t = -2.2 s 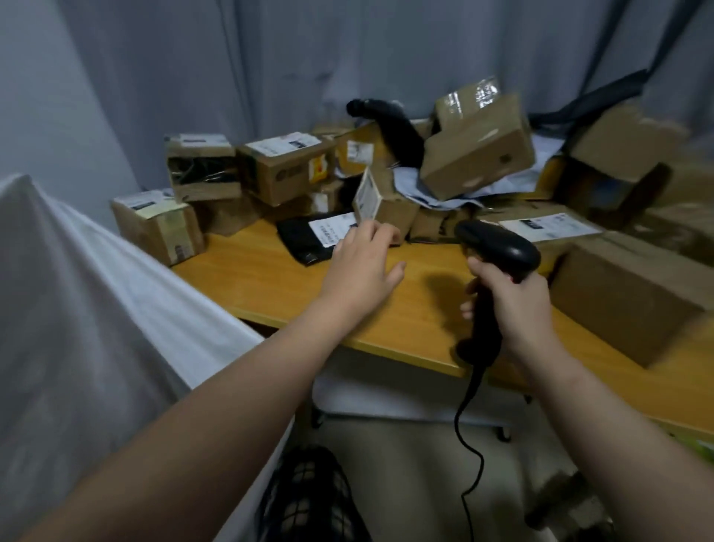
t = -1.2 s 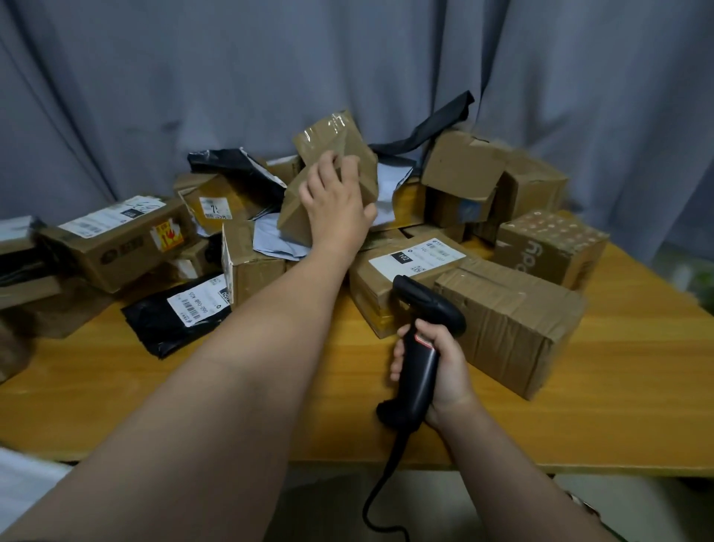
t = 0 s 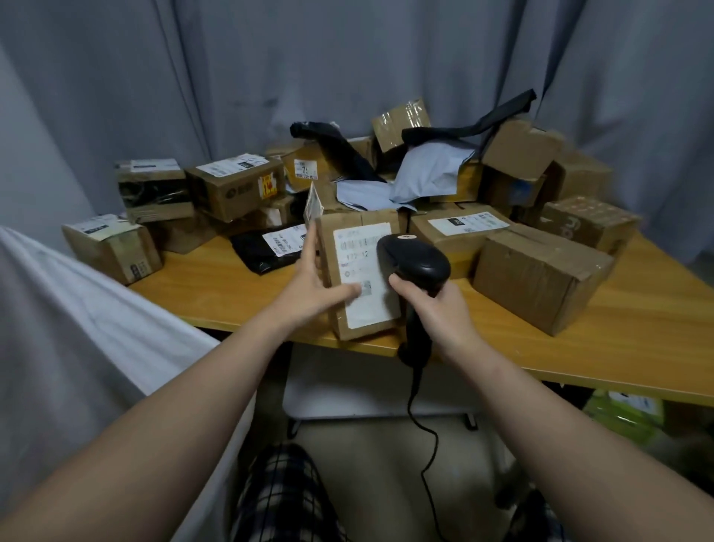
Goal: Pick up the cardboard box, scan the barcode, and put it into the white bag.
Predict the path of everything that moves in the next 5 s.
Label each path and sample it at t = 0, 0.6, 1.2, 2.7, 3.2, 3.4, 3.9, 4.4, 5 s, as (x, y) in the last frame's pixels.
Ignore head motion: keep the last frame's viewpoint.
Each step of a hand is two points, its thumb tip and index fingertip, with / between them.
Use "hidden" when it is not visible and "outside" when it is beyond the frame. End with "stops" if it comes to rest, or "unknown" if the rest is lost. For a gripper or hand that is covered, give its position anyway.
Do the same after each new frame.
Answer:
black barcode scanner: (416, 279) (441, 223) (378, 233) (163, 417) (354, 298) (407, 280) (412, 245) (362, 201) (361, 225)
flat cardboard box with white label: (361, 274) (365, 250) (311, 260) (65, 531) hidden hidden hidden hidden hidden
small cardboard box with white label: (320, 200) (320, 200) (320, 200) (320, 200) (320, 200) (320, 200) (334, 213) (330, 216) (310, 215)
left hand: (359, 285)/(317, 217) (369, 259)/(316, 219) (320, 269)/(261, 226) (99, 483)/(66, 472) (287, 325)/(271, 293) (332, 297)/(317, 264) (334, 208)/(317, 194) (317, 198)/(309, 224) (332, 231)/(291, 234)
right hand: (389, 277)/(395, 265) (411, 231)/(424, 251) (343, 239)/(359, 253) (156, 437)/(181, 439) (335, 305)/(364, 322) (378, 276)/(393, 296) (393, 228)/(396, 243) (346, 189)/(348, 203) (336, 221)/(340, 224)

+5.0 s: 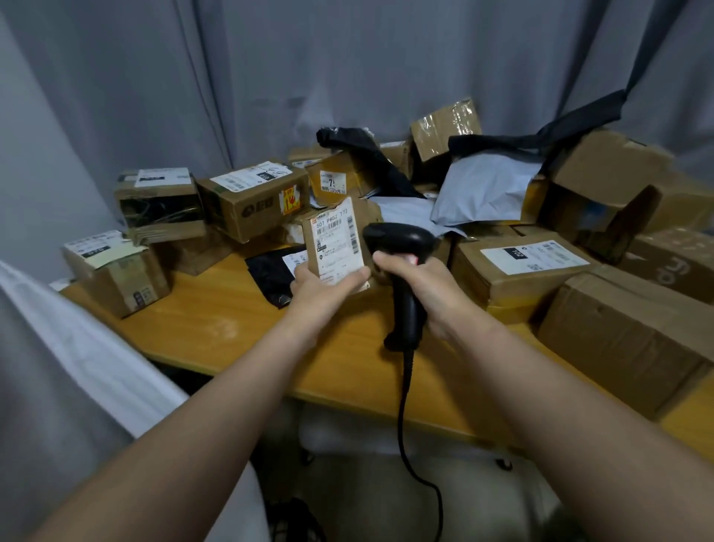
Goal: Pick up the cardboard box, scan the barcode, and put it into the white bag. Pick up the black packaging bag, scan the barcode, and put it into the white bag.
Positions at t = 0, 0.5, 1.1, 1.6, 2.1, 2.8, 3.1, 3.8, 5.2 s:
black barcode scanner: (404, 263) (470, 334) (448, 356) (447, 354) (427, 359) (125, 487) (156, 447) (345, 359) (427, 332)
small cardboard box with white label: (339, 242) (380, 301) (365, 304) (357, 295) (351, 303) (90, 463) (117, 432) (132, 472) (132, 472)
black packaging bag with label: (276, 274) (276, 274) (276, 274) (276, 274) (276, 274) (276, 274) (276, 274) (276, 274) (408, 398)
left hand: (367, 267)/(316, 262) (362, 326)/(334, 303) (368, 341)/(321, 277) (355, 330)/(309, 268) (346, 346)/(293, 276) (75, 501)/outside (104, 477)/(67, 446) (258, 378)/(246, 338) (373, 471)/(388, 399)
right hand: (373, 258)/(376, 258) (424, 341)/(430, 333) (413, 364)/(420, 383) (414, 366)/(420, 384) (391, 374)/(398, 387) (118, 516)/(136, 521) (147, 469)/(167, 467) (316, 361)/(324, 372) (405, 361)/(416, 361)

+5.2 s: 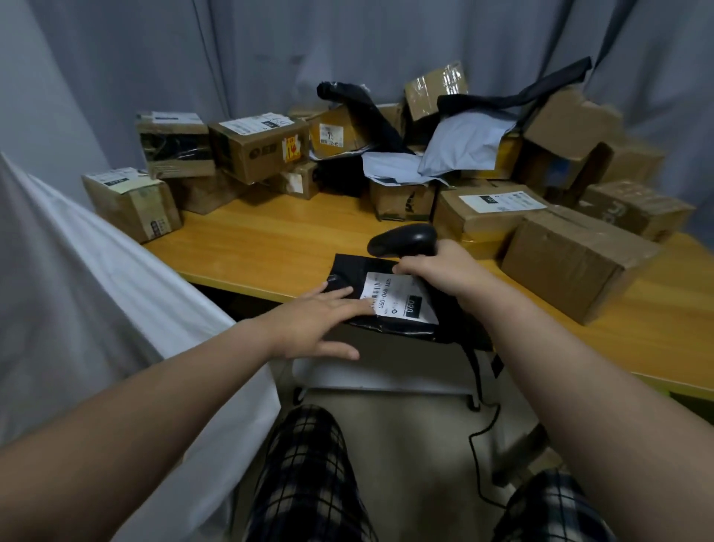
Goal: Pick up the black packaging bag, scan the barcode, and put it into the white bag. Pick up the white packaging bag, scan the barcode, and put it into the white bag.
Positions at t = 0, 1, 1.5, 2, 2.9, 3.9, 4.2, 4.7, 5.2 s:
black barcode scanner: (408, 242) (453, 285) (455, 248) (447, 257) (448, 282) (172, 350) (194, 348) (347, 284) (485, 269)
black packaging bag with label: (390, 297) (386, 274) (371, 204) (370, 204) (377, 205) (106, 343) (136, 417) hidden hidden
left hand: (360, 351)/(375, 305) (374, 258)/(327, 242) (360, 193)/(361, 185) (343, 211)/(348, 208) (351, 227)/(352, 222) (77, 386)/(73, 393) (120, 385)/(114, 385) (290, 290)/(285, 275) (414, 224)/(404, 190)
right hand: (390, 265)/(399, 268) (421, 283)/(421, 293) (421, 260)/(437, 286) (413, 270)/(423, 290) (413, 293)/(426, 287) (162, 365)/(190, 374) (185, 364)/(209, 370) (326, 289)/(353, 310) (467, 251)/(462, 272)

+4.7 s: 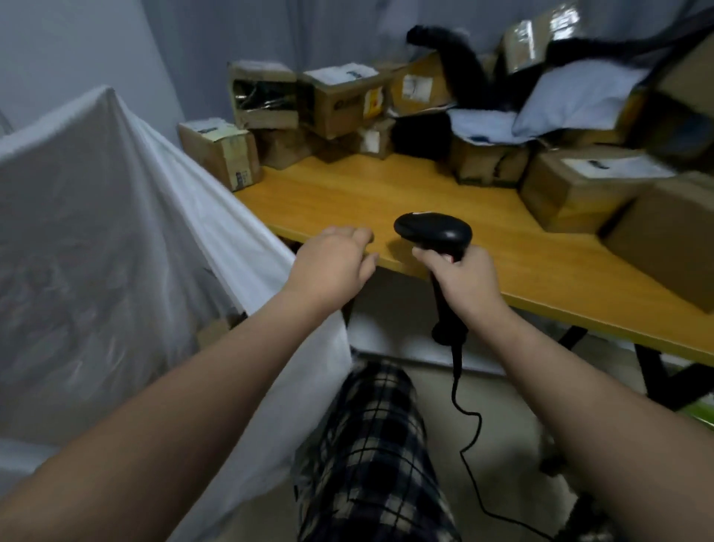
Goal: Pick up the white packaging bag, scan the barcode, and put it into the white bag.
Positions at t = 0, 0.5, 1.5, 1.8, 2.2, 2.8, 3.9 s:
black barcode scanner: (440, 244) (595, 240) (581, 221) (587, 223) (588, 178) (560, 200) (530, 232)
white packaging bag with label: (486, 126) (486, 126) (466, 152) (467, 193) (467, 206) (462, 196) (465, 194)
left hand: (377, 247)/(369, 232) (508, 187)/(500, 149) (490, 53)/(488, 65) (494, 122)/(497, 123) (485, 140)/(484, 125) (433, 172)/(433, 185) (432, 183)/(435, 186)
right hand: (414, 249)/(445, 271) (576, 218)/(566, 242) (566, 203)/(555, 224) (566, 202)/(562, 208) (546, 179)/(552, 171) (523, 206)/(535, 228) (497, 238)/(500, 265)

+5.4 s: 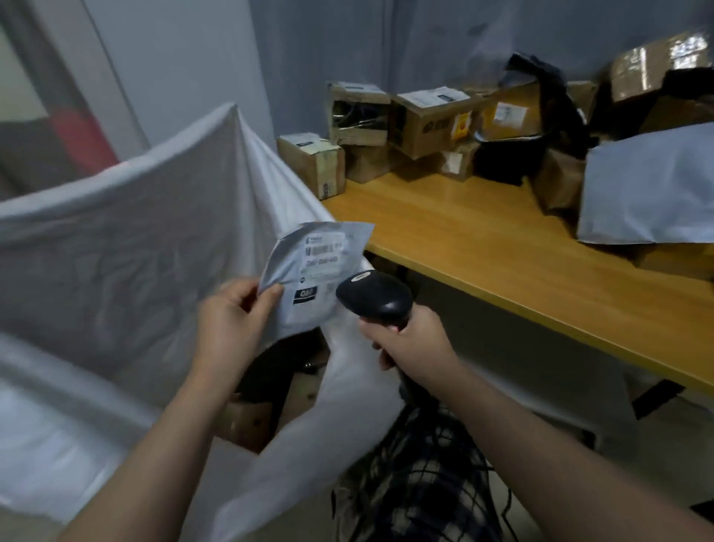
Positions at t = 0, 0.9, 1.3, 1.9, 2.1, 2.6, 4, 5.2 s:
black barcode scanner: (378, 301) (363, 308) (562, 295) outside outside outside (671, 285) (655, 326)
white packaging bag with label: (312, 275) (265, 350) (281, 345) stops
white packaging bag with label: (649, 188) (649, 188) (649, 188) (649, 188) (662, 192) (605, 186) (610, 233) (606, 233)
left hand: (277, 286)/(278, 299) (298, 312)/(294, 310) (459, 288)/(452, 270) (672, 254)/(668, 185) (649, 245)/(660, 188) (556, 171)/(571, 173) (540, 207)/(552, 218) (532, 249)/(531, 241)
right hand: (360, 322)/(372, 329) (356, 325)/(373, 333) (526, 301)/(550, 332) outside outside outside (625, 290)/(654, 322) (623, 335)/(612, 339)

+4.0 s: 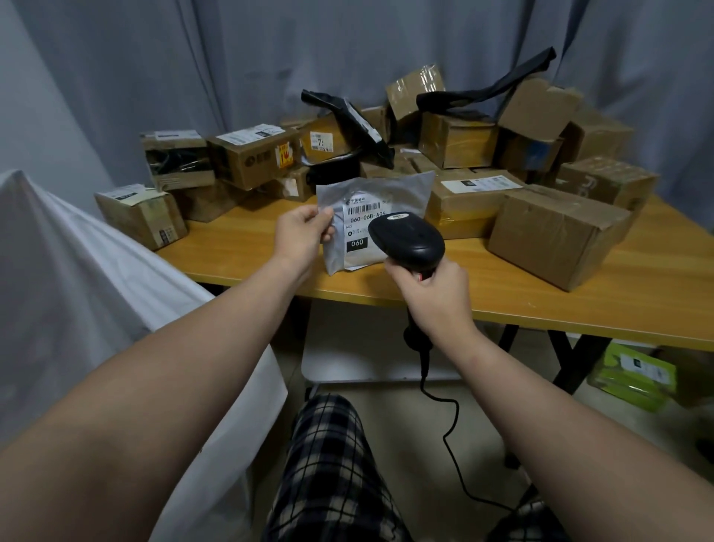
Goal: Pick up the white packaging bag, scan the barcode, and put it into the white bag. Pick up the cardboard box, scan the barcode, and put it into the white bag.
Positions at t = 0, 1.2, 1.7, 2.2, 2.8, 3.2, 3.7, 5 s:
black barcode scanner: (409, 248) (413, 280) (357, 252) (182, 326) (215, 331) (292, 296) (508, 242) (500, 229)
white packaging bag with label: (371, 220) (377, 221) (307, 243) (97, 343) (113, 404) (109, 426) stops
long taped cardboard box: (558, 235) (558, 235) (558, 235) (558, 235) (558, 235) (558, 235) (558, 235) (411, 261)
left hand: (329, 212)/(335, 219) (341, 246)/(342, 239) (279, 277)/(283, 280) (76, 382)/(68, 396) (140, 386)/(140, 378) (227, 351)/(219, 337) (398, 257)/(396, 240) (395, 246)/(383, 230)
right hand: (388, 260)/(406, 277) (390, 293)/(398, 298) (331, 271)/(342, 281) (168, 347)/(190, 346) (212, 349)/(222, 345) (278, 319)/(287, 318) (487, 238)/(485, 246) (469, 233)/(475, 222)

